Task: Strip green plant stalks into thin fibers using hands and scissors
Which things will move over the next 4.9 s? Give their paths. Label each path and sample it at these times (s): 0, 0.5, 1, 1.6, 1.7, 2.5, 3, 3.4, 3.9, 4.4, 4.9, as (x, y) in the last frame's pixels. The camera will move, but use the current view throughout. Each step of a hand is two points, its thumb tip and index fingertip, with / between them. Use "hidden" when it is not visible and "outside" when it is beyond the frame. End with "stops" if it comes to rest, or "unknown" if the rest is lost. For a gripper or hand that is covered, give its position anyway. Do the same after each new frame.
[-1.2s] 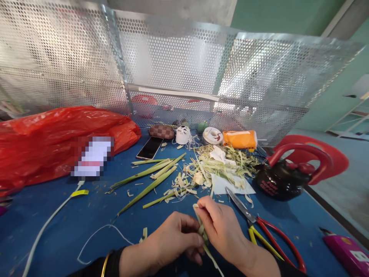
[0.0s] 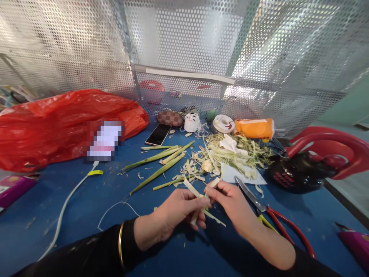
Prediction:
woven pale green leaf strips: (203, 201) (202, 201) (195, 183) (196, 183) (196, 183) (197, 185) (194, 186) (194, 185) (201, 201) (203, 206) (207, 218)
left hand: (213, 203)/(211, 210) (211, 198)/(206, 208) (205, 194)/(202, 194) (201, 187)/(196, 183) (201, 186)/(196, 183) (201, 188)/(200, 185) (203, 185)/(198, 195) (203, 185)/(197, 195) (210, 195)/(210, 208) (211, 210)/(210, 217) (215, 211)/(217, 229)
right hand: (205, 187)/(208, 197) (215, 180)/(214, 179) (207, 205)/(195, 202) (207, 224)/(194, 220) (206, 226)/(193, 222) (211, 189)/(210, 191) (211, 194)/(209, 202) (211, 192)/(209, 198) (206, 190)/(209, 203) (207, 190)/(210, 203) (204, 198)/(202, 205)

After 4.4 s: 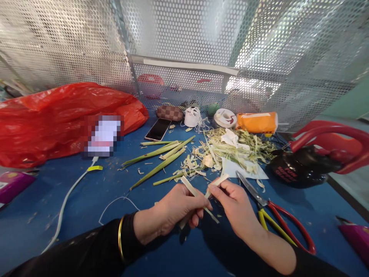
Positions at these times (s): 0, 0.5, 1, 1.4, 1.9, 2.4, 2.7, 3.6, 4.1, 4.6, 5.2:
woven pale green leaf strips: (204, 201) (208, 213) (210, 218) (211, 222) (197, 177) (201, 182) (200, 183) stops
left hand: (211, 205)/(210, 212) (215, 206)/(217, 223) (215, 220)/(210, 238) (216, 226)/(213, 245) (204, 182)/(206, 178) (207, 186)/(209, 178) (207, 187)/(209, 180) (207, 187)/(203, 182) (205, 185)/(201, 180) (205, 182)/(203, 186) (206, 188)/(202, 189)
right hand: (208, 185)/(211, 198) (205, 193)/(202, 199) (205, 196)/(210, 203) (204, 197)/(208, 206) (213, 189)/(211, 192) (201, 195)/(202, 205) (202, 198)/(206, 209) (200, 200)/(206, 213) (198, 200)/(204, 212) (207, 187)/(208, 193) (209, 195)/(212, 208)

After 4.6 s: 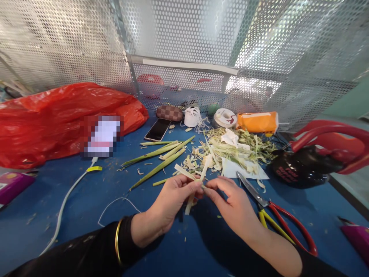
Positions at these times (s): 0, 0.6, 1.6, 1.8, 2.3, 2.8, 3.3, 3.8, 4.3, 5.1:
woven pale green leaf strips: (199, 184) (199, 186) (202, 199) (203, 200) (203, 200) (207, 214) (206, 200) (196, 184) (207, 194) (207, 194)
left hand: (205, 182)/(203, 187) (206, 189)/(202, 189) (209, 197)/(207, 206) (209, 201)/(207, 209) (208, 189)/(212, 206) (212, 210)/(200, 226) (211, 192)/(208, 211) (204, 182)/(204, 183) (218, 206)/(215, 201) (205, 195)/(204, 194)
right hand: (207, 188)/(208, 193) (209, 195)/(212, 209) (208, 186)/(211, 198) (209, 186)/(211, 198) (217, 177)/(217, 173) (203, 193)/(208, 203) (217, 182)/(213, 178) (208, 187)/(206, 196) (210, 182)/(212, 191) (215, 180)/(210, 179)

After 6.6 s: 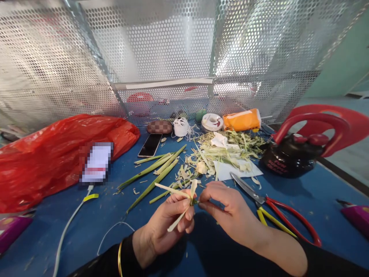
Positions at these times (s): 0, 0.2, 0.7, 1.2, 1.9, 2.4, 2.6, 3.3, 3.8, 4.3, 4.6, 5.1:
woven pale green leaf strips: (191, 199) (192, 198) (193, 199) (194, 198) (201, 215) (197, 211) (195, 206) (197, 202) (196, 203) (195, 204) (197, 202) (191, 195)
left hand: (191, 201)/(193, 201) (193, 200)/(194, 201) (195, 201)/(196, 200) (197, 200)/(198, 200) (204, 205)/(208, 215) (199, 207)/(208, 220) (195, 203)/(209, 209) (203, 203)/(209, 203) (202, 207)/(209, 205) (200, 203)/(207, 199) (198, 201)/(205, 196) (194, 193)/(198, 189)
right hand: (200, 201)/(205, 214) (197, 202)/(199, 207) (196, 200)/(200, 211) (196, 198)/(200, 209) (208, 184)/(206, 185) (206, 204)/(202, 210) (203, 210)/(198, 214) (198, 225)/(189, 221) (196, 223)/(188, 219) (203, 204)/(203, 212) (201, 201)/(207, 211) (207, 195)/(197, 194)

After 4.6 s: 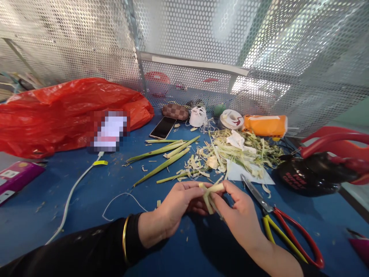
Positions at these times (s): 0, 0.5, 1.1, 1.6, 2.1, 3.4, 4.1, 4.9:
woven pale green leaf strips: (207, 192) (202, 184) (204, 189) (203, 188) (208, 191) (205, 186) (208, 190) (210, 200)
left hand: (210, 192)/(216, 189) (207, 183)/(209, 180) (208, 188)/(205, 193) (211, 191)/(209, 194) (211, 197)/(217, 198) (207, 187)/(208, 185) (210, 193)/(208, 192) (207, 201)/(212, 206)
right hand: (213, 193)/(217, 203) (220, 188)/(210, 184) (219, 197)/(207, 195) (216, 198)/(207, 199) (214, 188)/(218, 198) (215, 191)/(209, 190) (212, 190)/(213, 184) (213, 187)/(213, 197)

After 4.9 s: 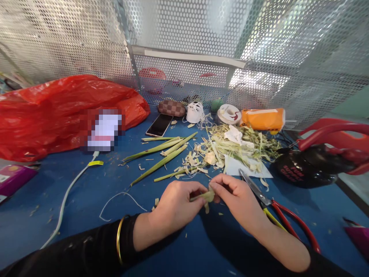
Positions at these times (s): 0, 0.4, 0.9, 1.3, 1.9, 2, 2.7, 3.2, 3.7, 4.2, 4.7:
woven pale green leaf strips: (208, 197) (213, 204) (213, 217) (214, 222) (211, 211) (212, 212) (211, 214) (233, 204) (235, 206) (219, 188) (226, 190)
left hand: (205, 198)/(210, 202) (217, 208)/(213, 207) (219, 223)/(211, 232) (221, 228)/(213, 237) (214, 214)/(208, 221) (216, 212)/(207, 221) (223, 214)/(208, 222) (245, 201)/(236, 208) (245, 206)/(237, 214) (224, 183)/(222, 193) (236, 199)/(235, 204)
right hand: (210, 184)/(211, 194) (214, 183)/(215, 192) (207, 191)/(209, 201) (204, 194)/(206, 204) (203, 194)/(209, 199) (203, 193)/(209, 199) (204, 191)/(207, 199) (239, 195)/(241, 204) (236, 191)/(242, 203) (221, 207)/(217, 207) (220, 207)/(215, 208)

